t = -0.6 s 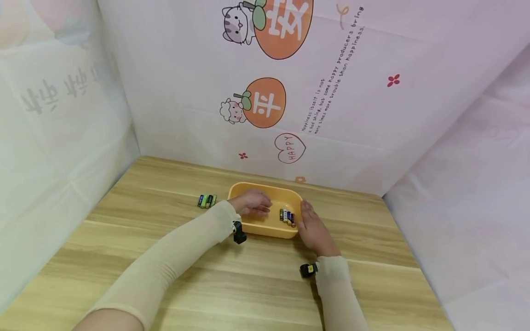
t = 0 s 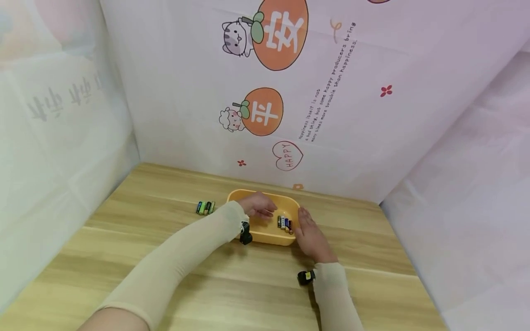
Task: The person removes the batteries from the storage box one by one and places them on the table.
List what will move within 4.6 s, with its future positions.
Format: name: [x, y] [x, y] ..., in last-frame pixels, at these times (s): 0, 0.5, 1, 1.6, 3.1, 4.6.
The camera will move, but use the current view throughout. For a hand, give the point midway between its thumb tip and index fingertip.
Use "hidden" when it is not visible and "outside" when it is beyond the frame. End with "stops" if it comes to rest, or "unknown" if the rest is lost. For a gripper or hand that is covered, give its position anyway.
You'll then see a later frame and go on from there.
left hand: [281, 209] [289, 212] [289, 219] [285, 222] [282, 218] [283, 214]

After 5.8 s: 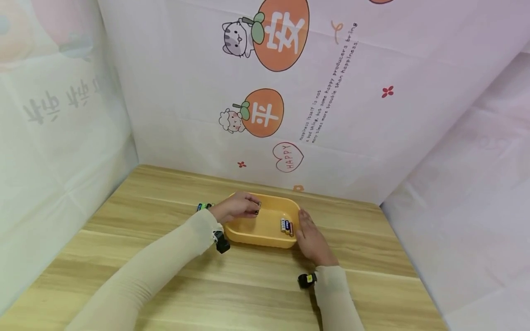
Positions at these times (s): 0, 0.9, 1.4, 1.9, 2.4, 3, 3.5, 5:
black and gold battery: [259, 208] [241, 204] [227, 201] [211, 201] [201, 202] [196, 206] [195, 208] hidden
left hand: [265, 205] [248, 201] [233, 199] [215, 198] [206, 199] [202, 201] [201, 204] [206, 197]

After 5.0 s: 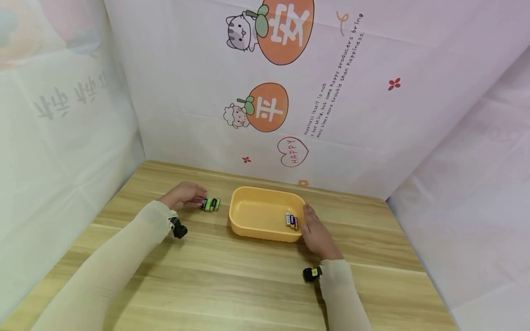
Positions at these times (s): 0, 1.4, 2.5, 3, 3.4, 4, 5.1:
left hand: [211, 193] [257, 191] [275, 203] [283, 210] [288, 212] [291, 216] [290, 218]

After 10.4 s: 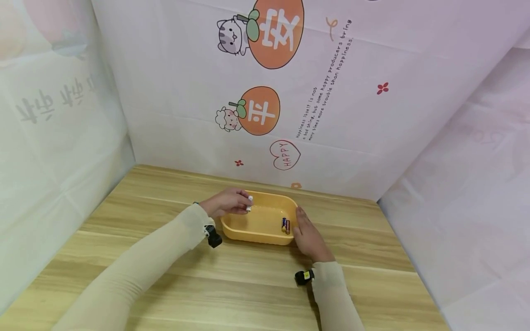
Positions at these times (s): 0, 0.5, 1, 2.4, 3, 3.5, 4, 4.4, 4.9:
white battery: [250, 203] [234, 200] [221, 198] [191, 203] stops
left hand: [257, 202] [241, 199] [228, 197] [198, 200] stops

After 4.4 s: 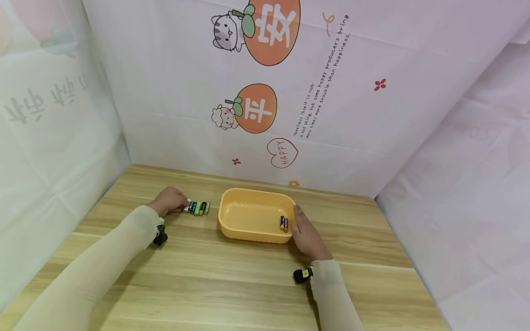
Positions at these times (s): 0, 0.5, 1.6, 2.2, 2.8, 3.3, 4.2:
left hand: [194, 203] [194, 202] [190, 200] [206, 192] [231, 190] [256, 199] [275, 217]

